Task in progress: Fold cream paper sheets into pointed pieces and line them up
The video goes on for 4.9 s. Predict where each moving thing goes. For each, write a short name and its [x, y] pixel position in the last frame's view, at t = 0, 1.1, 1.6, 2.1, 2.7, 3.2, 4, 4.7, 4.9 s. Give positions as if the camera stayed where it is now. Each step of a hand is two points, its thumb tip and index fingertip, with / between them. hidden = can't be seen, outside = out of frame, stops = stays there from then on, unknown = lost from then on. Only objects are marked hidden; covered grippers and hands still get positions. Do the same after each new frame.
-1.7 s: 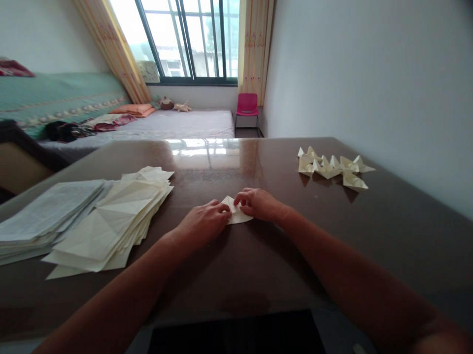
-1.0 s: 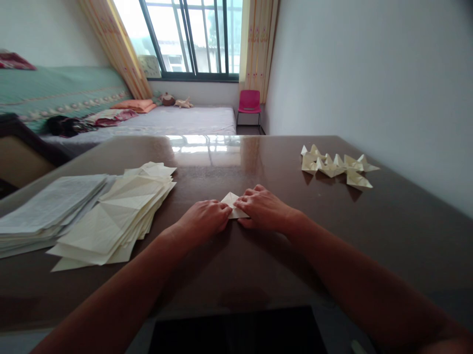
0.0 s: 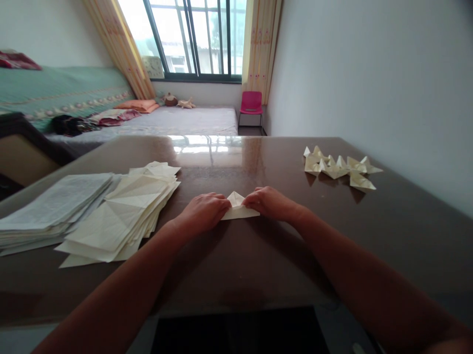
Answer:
left hand: [228, 210]/[226, 214] [224, 203]/[223, 203] [223, 204]/[222, 203] [229, 205]/[234, 206] [232, 218]/[242, 211] [232, 220]/[240, 213] [231, 210]/[233, 209] [237, 208]/[245, 190] [237, 208]/[244, 196]
right hand: [247, 206]/[244, 210] [250, 203]/[250, 202] [250, 203]/[251, 203] [249, 203]/[250, 202] [251, 202]/[251, 201] [250, 215]/[247, 212] [254, 206]/[255, 209] [247, 207]/[249, 204] [245, 206]/[243, 201]

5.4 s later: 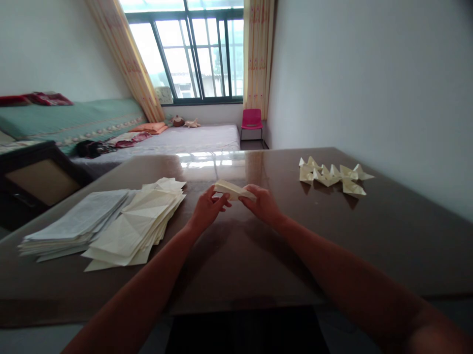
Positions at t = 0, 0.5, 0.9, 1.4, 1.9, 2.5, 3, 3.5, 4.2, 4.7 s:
cream folded paper sheet: [233, 191] [238, 207] [239, 205] [239, 206] [243, 205] stops
left hand: [229, 194]/[225, 190] [231, 214]/[235, 216] [229, 207]/[231, 209] [229, 205]/[231, 205] [233, 213]/[245, 208] [233, 218]/[241, 211] [228, 212]/[231, 215] [240, 213]/[241, 214] [242, 214]/[246, 214] [242, 212]/[244, 209]
right hand: [240, 199]/[241, 197] [249, 213]/[245, 211] [252, 207]/[253, 211] [252, 205]/[258, 207] [252, 205]/[258, 207] [254, 214]/[253, 216] [254, 204]/[256, 200] [252, 213]/[251, 205] [254, 212]/[249, 212] [250, 207]/[251, 209]

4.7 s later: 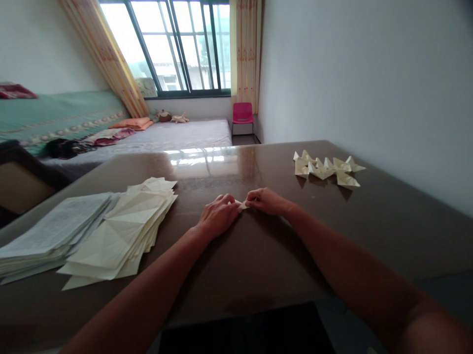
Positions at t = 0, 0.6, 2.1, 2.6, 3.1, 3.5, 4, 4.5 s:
cream folded paper sheet: [240, 205] [239, 206] [232, 204] [233, 195] [238, 202] [234, 208] [230, 218] [232, 220]
left hand: [240, 210]/[241, 207] [235, 206]/[239, 196] [236, 208]/[239, 192] [230, 199]/[232, 186] [238, 211]/[243, 210] [225, 211]/[231, 216] [216, 218]/[228, 217] [219, 215]/[231, 219]
right hand: [248, 204]/[248, 206] [247, 205]/[248, 204] [245, 207]/[243, 206] [248, 200]/[248, 204] [243, 209]/[249, 220] [252, 192]/[251, 194] [248, 196]/[242, 195] [250, 209]/[241, 209]

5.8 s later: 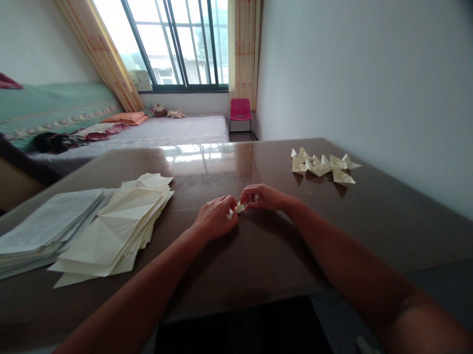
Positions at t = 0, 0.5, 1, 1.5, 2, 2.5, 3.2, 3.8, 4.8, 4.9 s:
cream folded paper sheet: [236, 211] [236, 213] [235, 215] [235, 213] [236, 215] [239, 212] [235, 209] [232, 204] stops
left hand: [233, 214]/[234, 209] [238, 209]/[236, 209] [241, 210]/[237, 210] [238, 215]/[236, 210] [238, 218]/[236, 215] [238, 219]/[236, 220] [231, 214]/[229, 219] [234, 210]/[232, 214] [221, 200]/[224, 199] [222, 203]/[226, 201]
right hand: [248, 208]/[244, 205] [247, 210]/[245, 211] [245, 211]/[242, 210] [243, 210]/[241, 204] [248, 211]/[242, 212] [245, 209]/[242, 211] [240, 208]/[238, 210] [240, 201]/[244, 204] [242, 194]/[244, 196] [246, 194]/[243, 193]

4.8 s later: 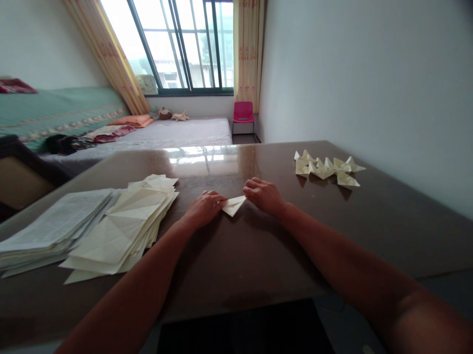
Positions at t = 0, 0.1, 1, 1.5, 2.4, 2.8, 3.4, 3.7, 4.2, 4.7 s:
cream folded paper sheet: [233, 206] [234, 206] [234, 206] [235, 196] [231, 205] [235, 203] [237, 207] stops
left hand: [225, 201]/[228, 200] [226, 205]/[229, 202] [225, 210]/[226, 204] [232, 210]/[237, 189] [234, 200]/[235, 195] [232, 202]/[235, 201] [225, 206]/[228, 201] [225, 210]/[232, 207] [231, 214]/[232, 218] [231, 211]/[233, 215]
right hand: [246, 195]/[247, 197] [250, 195]/[246, 195] [242, 197]/[247, 196] [230, 202]/[236, 201] [232, 207]/[234, 203] [234, 204]/[235, 198] [246, 204]/[242, 198] [250, 206]/[244, 206] [252, 208]/[246, 208] [238, 206]/[233, 200]

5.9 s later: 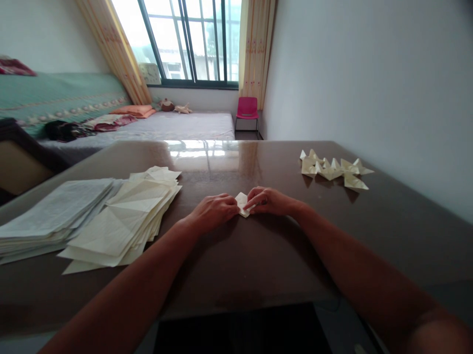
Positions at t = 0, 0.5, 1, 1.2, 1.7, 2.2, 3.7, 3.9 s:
left hand: [237, 212]/[237, 215] [238, 213]/[239, 212] [237, 209]/[239, 209] [235, 201]/[237, 200] [235, 197]/[238, 195] [239, 206]/[244, 203] [234, 210]/[240, 209] [235, 208]/[239, 208]
right hand: [252, 214]/[245, 210] [250, 218]/[242, 212] [249, 206]/[246, 207] [247, 198]/[245, 200] [244, 196]/[246, 196] [252, 197]/[253, 194] [258, 204]/[255, 205] [248, 201]/[250, 199]

